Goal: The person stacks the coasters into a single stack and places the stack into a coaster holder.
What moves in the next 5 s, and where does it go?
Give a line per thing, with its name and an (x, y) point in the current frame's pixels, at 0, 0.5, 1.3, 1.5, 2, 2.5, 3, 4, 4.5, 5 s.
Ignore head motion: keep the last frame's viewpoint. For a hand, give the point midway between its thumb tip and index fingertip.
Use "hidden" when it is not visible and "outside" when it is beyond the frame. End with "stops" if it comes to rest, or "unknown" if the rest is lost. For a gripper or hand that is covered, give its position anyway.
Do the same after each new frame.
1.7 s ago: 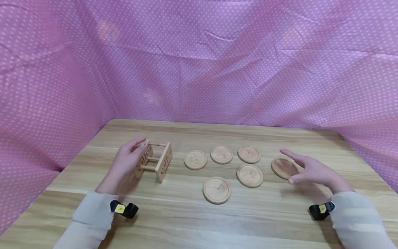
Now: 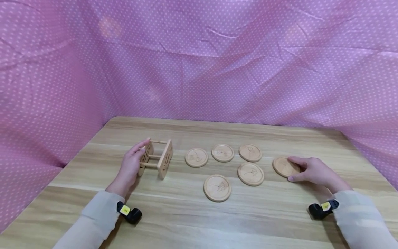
round wooden coaster: (286, 167) (277, 166) (256, 172) (254, 172) stops
right hand: (284, 167) (276, 166) (256, 172) (253, 173) (251, 172) (257, 150) (254, 148) (249, 152) (250, 151) (254, 150)

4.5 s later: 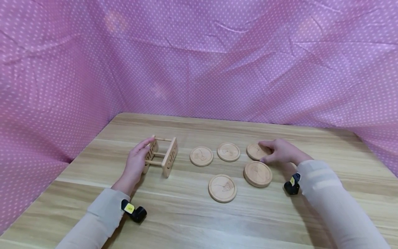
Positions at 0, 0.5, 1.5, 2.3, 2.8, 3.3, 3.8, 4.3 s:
round wooden coaster: (258, 151) (262, 150) (261, 160) (260, 171) stops
right hand: (257, 151) (261, 150) (260, 158) (258, 169) (259, 170) (246, 169) (232, 177) (221, 182)

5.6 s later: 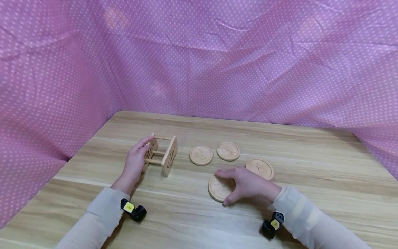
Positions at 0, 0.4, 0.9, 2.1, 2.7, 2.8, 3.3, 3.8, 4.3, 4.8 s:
round wooden coaster: (222, 187) (222, 187) (224, 178) (254, 170) (260, 169) stops
right hand: (217, 187) (217, 187) (218, 177) (247, 168) (254, 168) (254, 168) (254, 166) (254, 166) (247, 159) (233, 152)

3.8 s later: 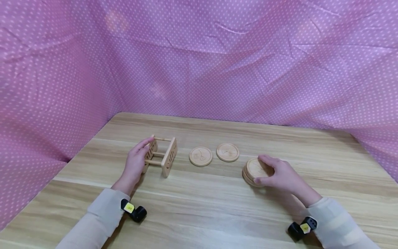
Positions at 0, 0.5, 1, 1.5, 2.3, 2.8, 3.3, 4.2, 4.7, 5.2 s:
round wooden coaster: (228, 152) (228, 152) (228, 152) (228, 152) (227, 153) (225, 154) (224, 157) (220, 162) (224, 153) (234, 156)
right hand: (254, 167) (247, 160) (233, 154) (225, 148) (223, 150) (221, 153) (217, 159) (214, 160) (218, 151) (228, 153)

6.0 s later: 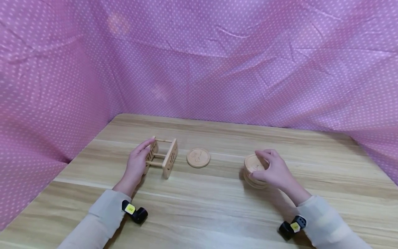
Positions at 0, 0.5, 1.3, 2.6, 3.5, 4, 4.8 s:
right hand: (250, 162) (252, 167) (257, 159) (204, 151) (195, 158) stops

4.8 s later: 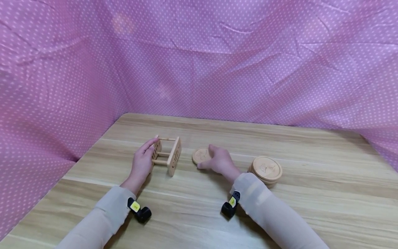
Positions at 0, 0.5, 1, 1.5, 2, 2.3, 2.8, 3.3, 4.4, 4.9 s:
round wooden coaster: (203, 157) (210, 150) (217, 143) (229, 148) (242, 154) (253, 159) (266, 165) (269, 167) stops
left hand: (153, 142) (153, 142) (153, 141) (153, 141) (152, 141) (152, 143) (152, 142) (152, 141) (163, 128) (221, 151)

